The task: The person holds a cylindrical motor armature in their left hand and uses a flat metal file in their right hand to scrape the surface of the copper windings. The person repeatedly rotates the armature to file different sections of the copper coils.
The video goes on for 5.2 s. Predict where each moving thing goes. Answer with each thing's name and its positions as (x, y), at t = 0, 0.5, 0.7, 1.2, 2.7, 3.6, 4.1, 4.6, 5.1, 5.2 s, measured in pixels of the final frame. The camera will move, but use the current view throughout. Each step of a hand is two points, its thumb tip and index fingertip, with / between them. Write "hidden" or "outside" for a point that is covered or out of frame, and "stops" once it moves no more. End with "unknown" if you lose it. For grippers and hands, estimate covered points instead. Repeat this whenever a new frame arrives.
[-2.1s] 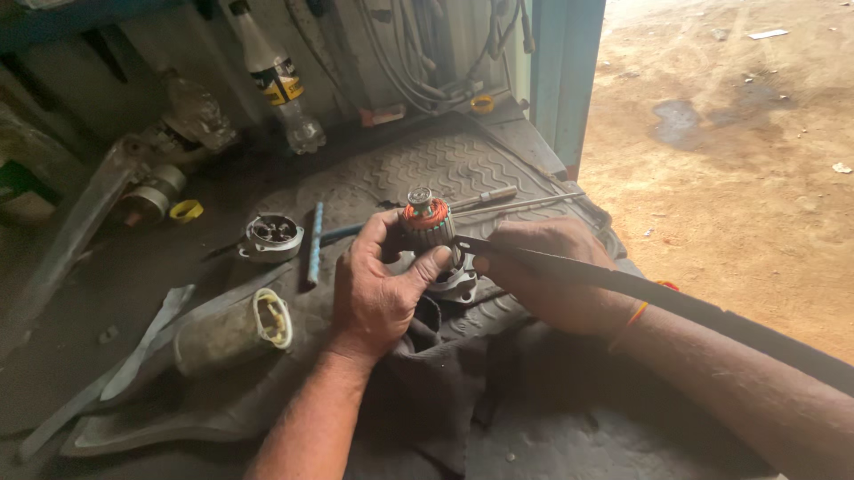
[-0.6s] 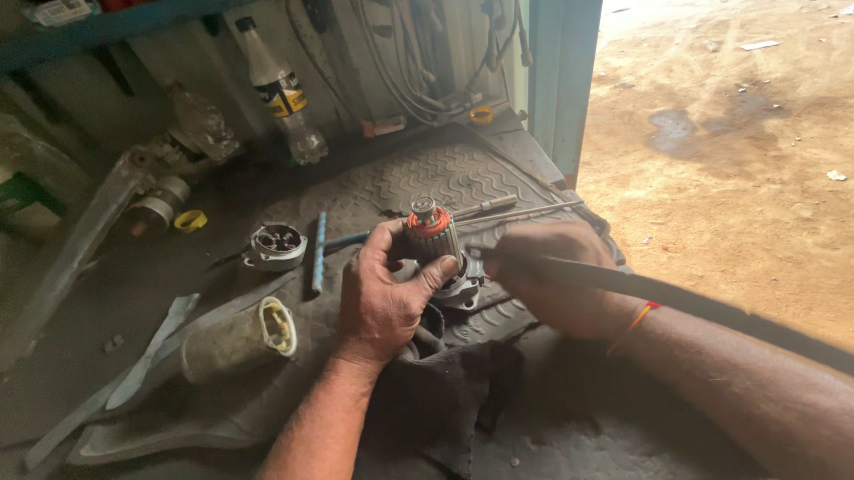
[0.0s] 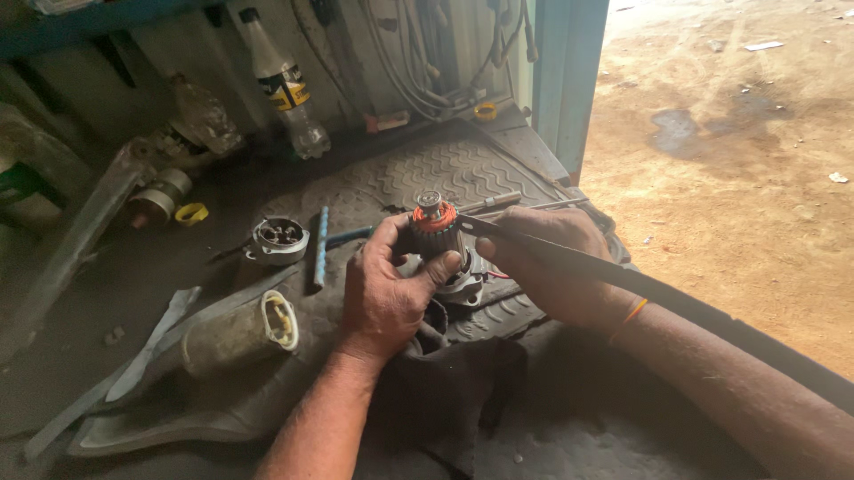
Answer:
right hand: (484, 244)/(495, 251) (488, 273)/(502, 272) (482, 276)/(508, 276) (486, 276)/(507, 276) (483, 277)/(505, 278) (484, 249)/(501, 254) (482, 260)/(493, 264) (483, 276)/(505, 275) stops

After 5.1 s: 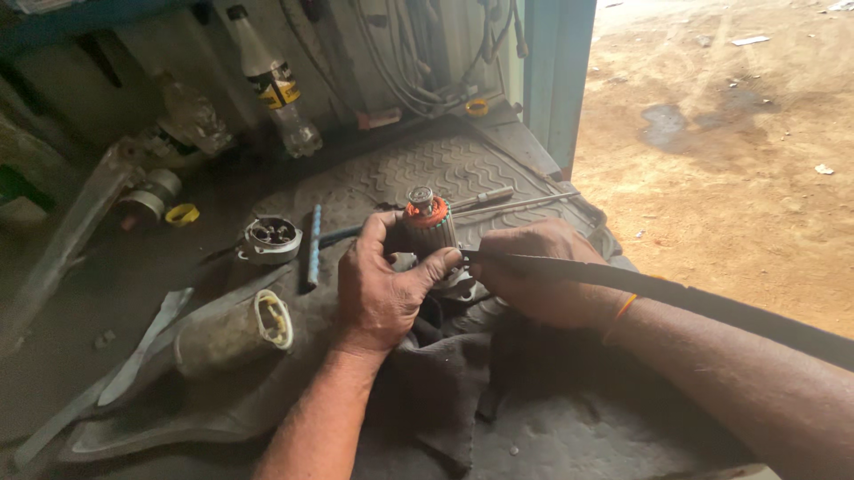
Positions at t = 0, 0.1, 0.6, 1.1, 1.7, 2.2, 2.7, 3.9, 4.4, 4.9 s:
right hand: (475, 271)/(505, 275) (476, 271)/(503, 273) (482, 243)/(503, 253) (475, 252)/(499, 257) (476, 273)/(500, 274) (483, 255)/(504, 263) (477, 244)/(493, 252) (483, 248)/(497, 253) (476, 241)/(498, 247) (477, 276)/(493, 273)

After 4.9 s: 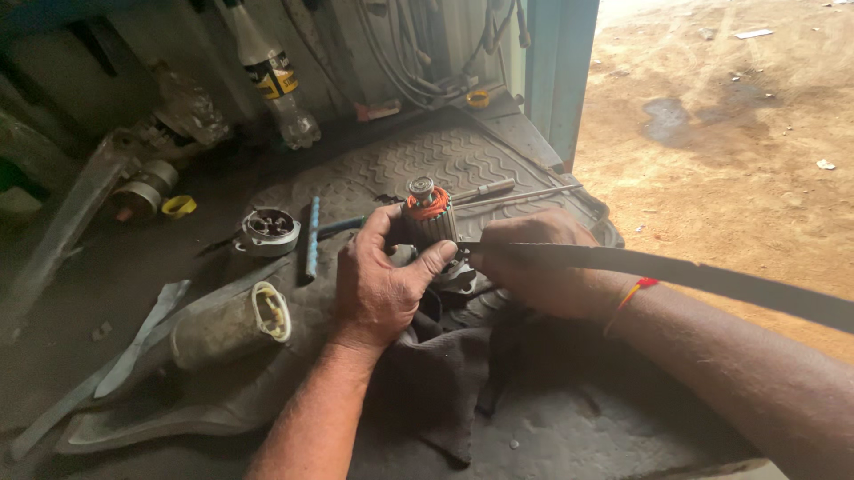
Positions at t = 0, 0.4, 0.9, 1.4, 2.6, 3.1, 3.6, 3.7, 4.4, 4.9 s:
long flat metal blade: (654, 267) (658, 273) (649, 273) (654, 226) (672, 79) (361, 295) outside (361, 340) (301, 409) hidden
left hand: (452, 245)/(427, 217) (461, 249)/(425, 220) (458, 247)/(430, 215) (467, 263)/(419, 233) (464, 264)/(417, 239) stops
right hand: (477, 269)/(494, 266) (474, 266)/(501, 265) (494, 242)/(504, 241) (545, 189)/(533, 178) (614, 173)/(603, 128) (536, 255)/(499, 208) (524, 470)/(444, 425) (540, 375)/(475, 325) (514, 473)/(450, 411) (465, 466)/(430, 438)

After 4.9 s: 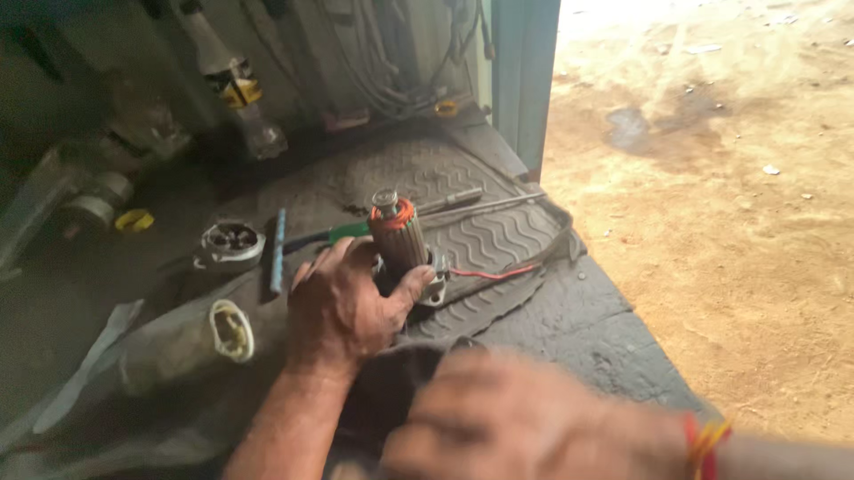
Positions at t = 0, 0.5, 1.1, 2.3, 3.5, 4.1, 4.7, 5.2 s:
long flat metal blade: hidden hidden (331, 371) (627, 179) (623, 168) (618, 178) (620, 187) (620, 202)
left hand: (429, 274)/(391, 253) (432, 269)/(389, 252) (432, 269)/(393, 254) (425, 268)/(390, 245) (424, 267)/(387, 245) (420, 265)/(384, 239) (423, 266)/(385, 228) (414, 269)/(383, 225)
right hand: outside/(399, 454) outside/(380, 454) (466, 385)/(446, 362) (470, 215)/(468, 208) (456, 237)/(462, 236) (452, 247)/(465, 243) (449, 254)/(456, 248) (462, 221)/(468, 215)

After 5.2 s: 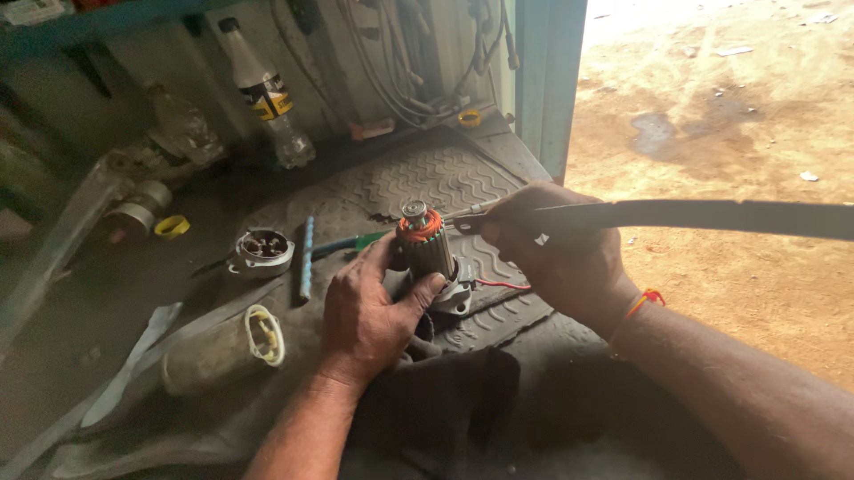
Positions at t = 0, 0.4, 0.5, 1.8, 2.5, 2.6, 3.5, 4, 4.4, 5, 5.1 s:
long flat metal blade: (657, 213) (641, 215) (640, 216) (591, 218) (595, 225) (596, 224) (601, 224) (629, 223) (618, 229) (579, 232) (578, 233)
left hand: (441, 278)/(409, 233) (441, 277)/(409, 235) (440, 279)/(410, 236) (439, 277)/(404, 228) (443, 278)/(410, 235) (445, 277)/(410, 237) (451, 284)/(417, 253) (448, 287)/(421, 257) (448, 272)/(411, 231) stops
right hand: (490, 230)/(496, 224) (482, 240)/(484, 229) (482, 241)/(483, 228) (479, 261)/(488, 256) (476, 268)/(482, 262) (475, 269)/(482, 261) (475, 270)/(477, 262) (475, 271)/(479, 266) (476, 269)/(482, 261) (472, 267)/(475, 260) (472, 268)/(474, 261)

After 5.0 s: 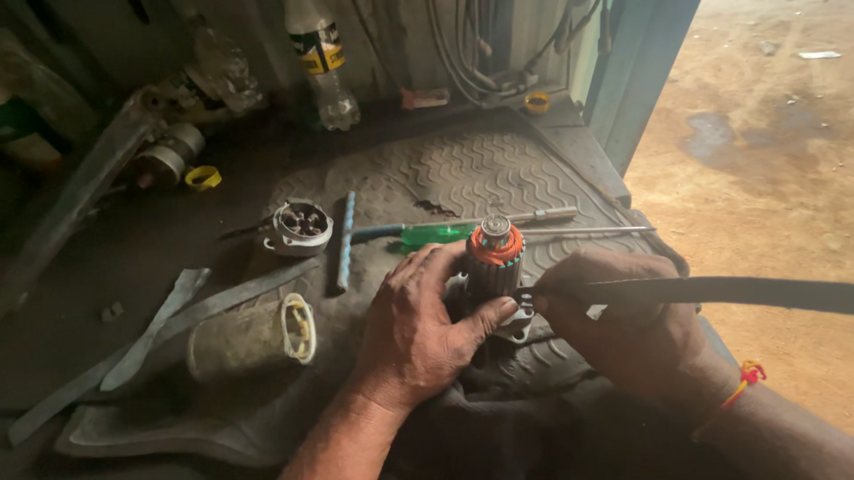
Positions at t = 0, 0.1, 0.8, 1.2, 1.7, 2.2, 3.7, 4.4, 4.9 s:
right hand: (541, 301)/(546, 293) (540, 301)/(544, 294) (544, 304)/(548, 298) (545, 307)/(549, 303) (544, 308)/(550, 302) (544, 308)/(549, 304) (575, 273)/(566, 265) (566, 274)/(562, 263) (553, 279)/(555, 274)

